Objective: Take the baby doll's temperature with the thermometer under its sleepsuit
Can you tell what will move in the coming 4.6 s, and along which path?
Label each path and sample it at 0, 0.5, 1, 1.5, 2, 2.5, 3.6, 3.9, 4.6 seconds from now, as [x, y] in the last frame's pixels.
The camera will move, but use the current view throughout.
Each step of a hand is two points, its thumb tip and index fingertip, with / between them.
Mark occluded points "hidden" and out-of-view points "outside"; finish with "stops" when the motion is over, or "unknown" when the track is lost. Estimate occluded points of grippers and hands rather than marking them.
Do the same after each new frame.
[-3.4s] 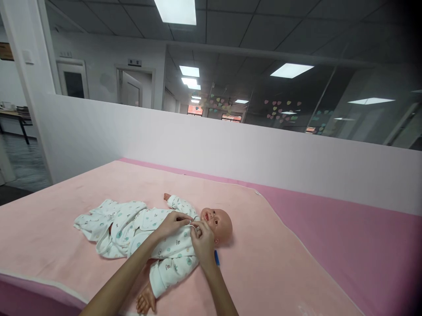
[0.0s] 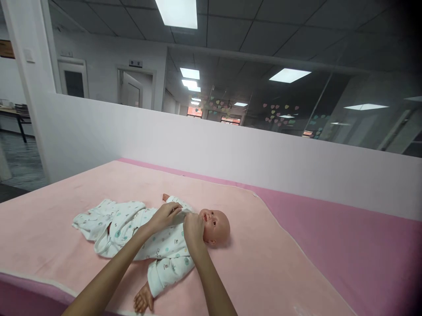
left hand: [182, 208]/[181, 215] [180, 223]/[174, 230] [178, 207]/[185, 201] [177, 213]/[178, 209] [183, 216]/[179, 206] [181, 214]/[179, 207] stops
right hand: [191, 218]/[186, 224] [189, 221]/[184, 223] [188, 220]/[185, 221] [189, 220]/[185, 221] [219, 208]/[214, 203] [224, 209]/[221, 217] [221, 213]/[214, 211] [219, 215]/[212, 216] [219, 216]/[215, 209]

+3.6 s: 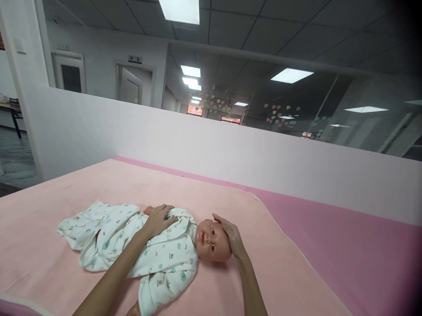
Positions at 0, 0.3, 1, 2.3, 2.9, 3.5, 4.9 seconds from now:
right hand: [222, 220]/[214, 216] [220, 222]/[211, 222] [219, 223]/[215, 215] [220, 223]/[215, 218] [221, 221]/[219, 213] stops

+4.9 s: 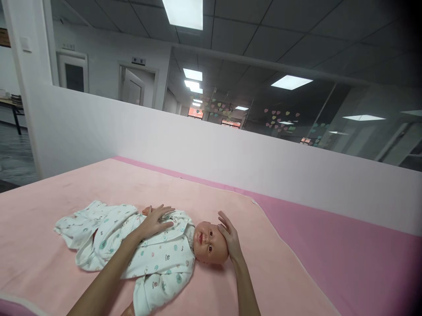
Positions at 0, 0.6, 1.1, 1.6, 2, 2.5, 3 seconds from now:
thermometer with blue end: hidden hidden hidden hidden hidden [180, 223] [194, 228]
left hand: [173, 223]/[176, 210] [172, 245]/[181, 219] [174, 239]/[177, 233] [171, 213]/[175, 215] [172, 213]/[175, 217] [174, 222]/[175, 227] [173, 235]/[178, 218]
right hand: [219, 224]/[218, 213] [218, 224]/[216, 217] [223, 221]/[219, 218] [188, 229]/[184, 233] [182, 221]/[179, 223] [189, 223]/[186, 224] [212, 231]/[208, 228]

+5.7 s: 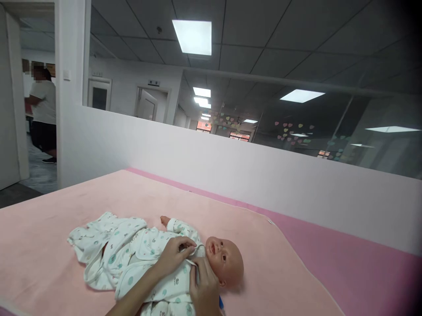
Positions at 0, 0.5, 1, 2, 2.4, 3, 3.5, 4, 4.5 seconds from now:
left hand: [195, 246]/[197, 248] [194, 263]/[202, 255] [191, 256]/[199, 251] [189, 257]/[194, 251] [173, 234]/[175, 235] [173, 263]/[179, 253] [173, 260]/[178, 257] [174, 256]/[174, 260] [169, 264]/[171, 254]

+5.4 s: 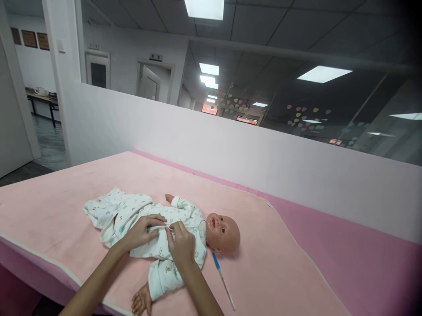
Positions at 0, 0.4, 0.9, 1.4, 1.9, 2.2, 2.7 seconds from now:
thermometer with blue end: [222, 278] [222, 278] [222, 278] [222, 278] [222, 278] [222, 278] [228, 287]
left hand: [159, 230]/[168, 227] [157, 229]/[167, 227] [158, 226]/[164, 223] [156, 228]/[162, 223] [161, 230]/[163, 228] [160, 232]/[162, 231] [148, 223]/[151, 213]
right hand: [169, 227]/[170, 229] [170, 227]/[170, 230] [170, 226]/[171, 228] [169, 226]/[171, 227] [185, 233]/[184, 223] [222, 270]/[223, 264] [238, 288]/[232, 289]

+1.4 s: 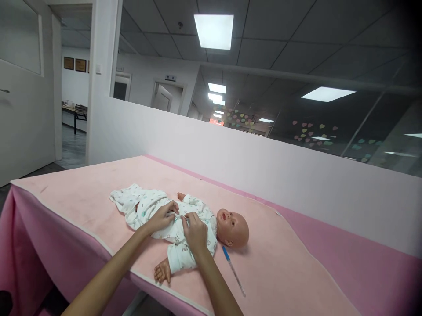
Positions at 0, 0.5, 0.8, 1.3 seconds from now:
left hand: [173, 216]/[178, 212] [178, 218]/[179, 217] [177, 220]/[178, 220] [167, 210]/[170, 202]
right hand: [184, 216]/[185, 218] [200, 221]/[199, 213] [233, 260]/[233, 256] [249, 275]/[243, 277]

